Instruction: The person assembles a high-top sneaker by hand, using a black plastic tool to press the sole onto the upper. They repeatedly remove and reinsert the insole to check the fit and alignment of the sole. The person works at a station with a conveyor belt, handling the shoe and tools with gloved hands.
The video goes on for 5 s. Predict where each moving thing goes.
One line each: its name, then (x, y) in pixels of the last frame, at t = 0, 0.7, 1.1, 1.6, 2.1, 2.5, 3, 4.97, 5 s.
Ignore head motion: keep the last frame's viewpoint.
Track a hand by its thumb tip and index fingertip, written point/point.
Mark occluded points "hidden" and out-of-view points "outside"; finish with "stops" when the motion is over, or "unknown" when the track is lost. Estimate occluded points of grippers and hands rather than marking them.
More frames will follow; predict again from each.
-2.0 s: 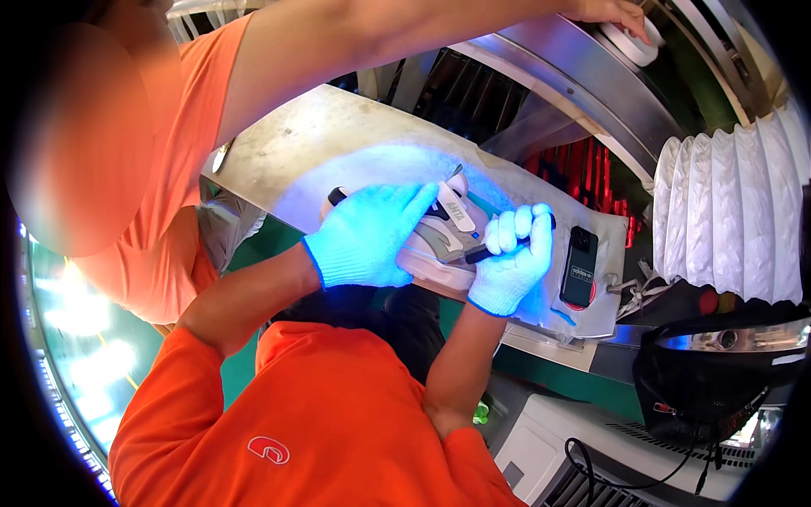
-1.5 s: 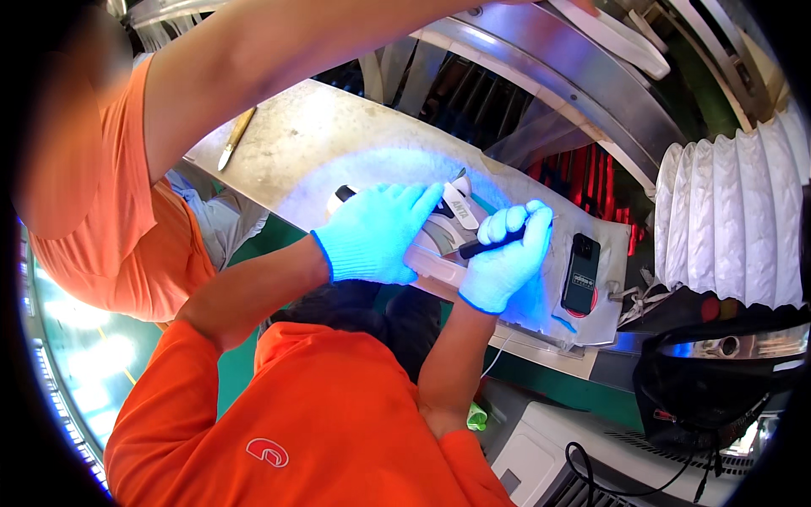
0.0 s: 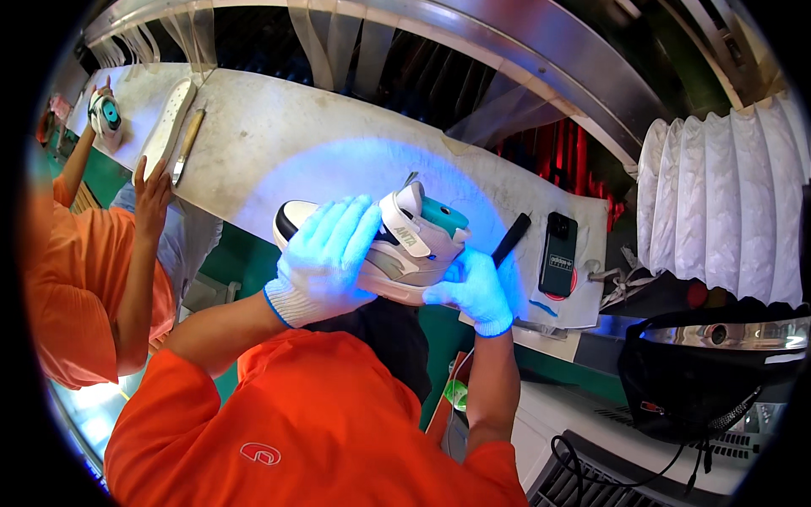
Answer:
white high-top sneaker with sole attached: (387, 247) (384, 244) (381, 248) (368, 243) (369, 252) (378, 243) (331, 238) (313, 241) (312, 238)
left hand: (376, 267)/(375, 208) (382, 278)/(379, 209) (380, 274)/(379, 209) (319, 283)/(344, 195) (339, 286)/(349, 201) (380, 289)/(374, 193) (346, 286)/(355, 210) (319, 324)/(311, 282) (320, 320)/(313, 277)
right hand: (424, 299)/(424, 244) (393, 289)/(425, 229) (383, 282)/(433, 237) (386, 284)/(433, 236) (376, 291)/(417, 250) (383, 296)/(428, 246) (314, 277)/(366, 242) (356, 250)/(357, 226) (357, 245)/(357, 223)

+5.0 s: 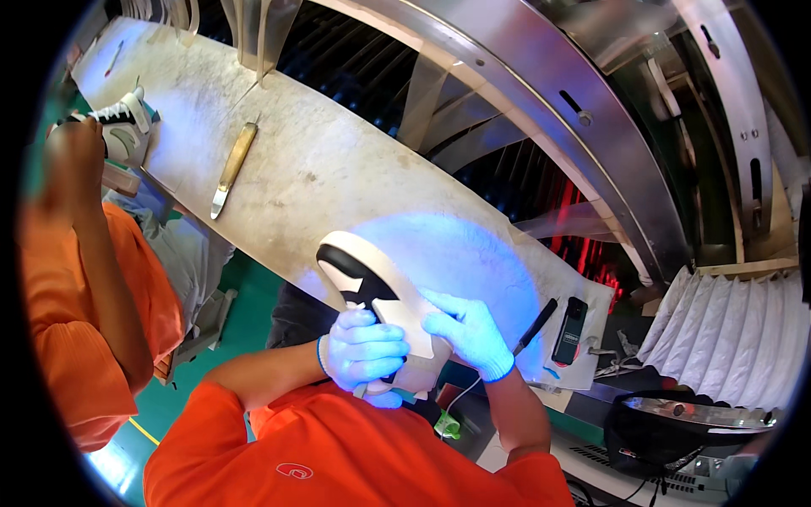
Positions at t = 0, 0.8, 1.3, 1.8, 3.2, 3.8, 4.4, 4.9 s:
white high-top sneaker with sole attached: (383, 312) (395, 296) (392, 290) (389, 283) (453, 420) (503, 418) (453, 435) (452, 430)
left hand: (400, 396)/(397, 360) (429, 382)/(424, 343) (435, 376)/(427, 344) (449, 363)/(436, 332) (451, 403)/(455, 397) (493, 414)/(492, 398) (460, 406)/(476, 400) (451, 407)/(469, 396)
right hand: (423, 321)/(417, 293) (410, 277)/(396, 266) (395, 249)/(382, 247) (365, 228)/(365, 243) (436, 454)/(467, 441) (515, 443)/(532, 419) (396, 479)/(446, 457) (424, 473)/(450, 448)

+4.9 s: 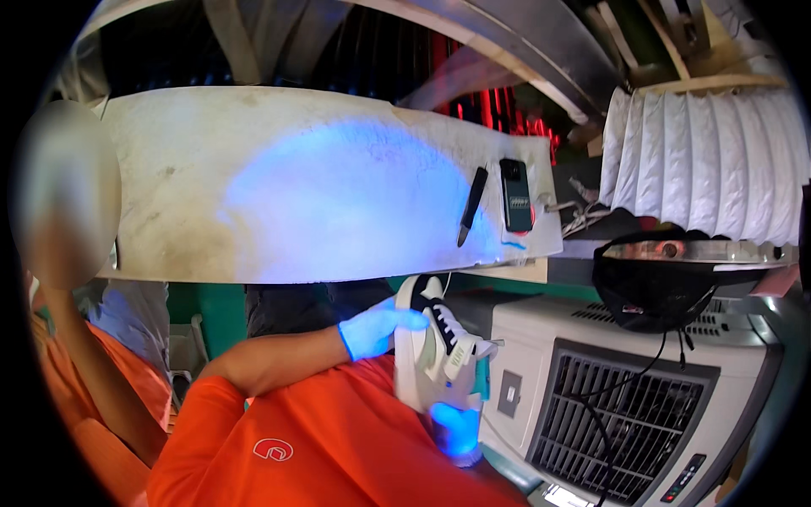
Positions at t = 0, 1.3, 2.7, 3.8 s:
white high-top sneaker with sole attached: (437, 349) (361, 207) (351, 176) (358, 223)
black plastic pressing tool: (471, 205) (471, 205) (432, 240) (469, 241)
left hand: (422, 326)/(437, 305) (367, 256)/(317, 180) (339, 215)/(326, 131) (353, 266)/(355, 204)
right hand: (430, 405)/(446, 367) (370, 258)/(400, 167) (411, 230)/(410, 236) (382, 239)/(390, 182)

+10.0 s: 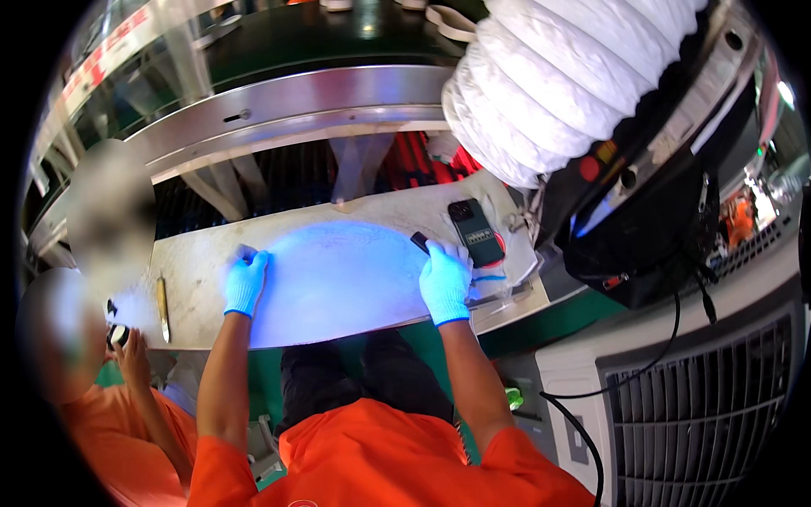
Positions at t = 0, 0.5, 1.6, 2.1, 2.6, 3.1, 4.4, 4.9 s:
black and white sneaker upper on teal last: hidden hidden hidden (409, 179) (301, 256) (281, 292) stops
white shoe sole: (452, 23) (452, 23) (452, 23) (452, 23) (452, 23) (452, 23) (436, 39) (351, 225)
left hand: (263, 256)/(257, 262) (267, 258)/(263, 261) (271, 265)/(268, 270) (269, 270)/(264, 265) (314, 294)/(294, 246) (315, 163)/(285, 104) (417, 57)/(412, 40) (379, 322)/(374, 311)
right hand: (429, 264)/(430, 247) (413, 259)/(425, 231) (461, 137)/(466, 140) (415, 151)/(412, 153) (372, 215)/(352, 226) (365, 255)/(365, 239) (355, 255)/(354, 243) (405, 241)/(383, 233)

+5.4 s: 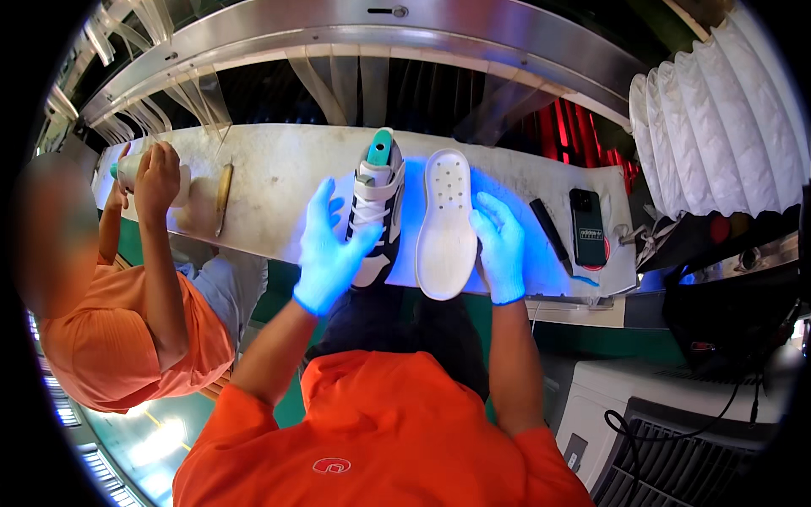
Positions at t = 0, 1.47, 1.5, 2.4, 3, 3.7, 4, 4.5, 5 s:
black and white sneaker upper on teal last: (376, 213) (393, 210) (398, 215) (418, 249) (415, 273) (424, 281) stops
white shoe sole: (446, 224) (492, 268) (495, 272) (447, 327) (429, 337) (430, 346) (432, 344) (434, 339) (425, 340)
left hand: (375, 228)/(336, 188) (403, 250)/(402, 190) (410, 249)/(404, 183) (420, 286)/(401, 273) (399, 353)/(401, 309) (408, 366)/(397, 326) (410, 361)/(397, 322) (416, 352)/(400, 318) (386, 327)/(429, 276)
right hand: (470, 217)/(479, 197) (488, 291)/(520, 261) (497, 292)/(533, 259) (491, 333)/(495, 268) (442, 351)/(469, 302) (428, 361)/(470, 327) (428, 359)/(469, 324) (436, 351)/(475, 323) (412, 349)/(449, 327)

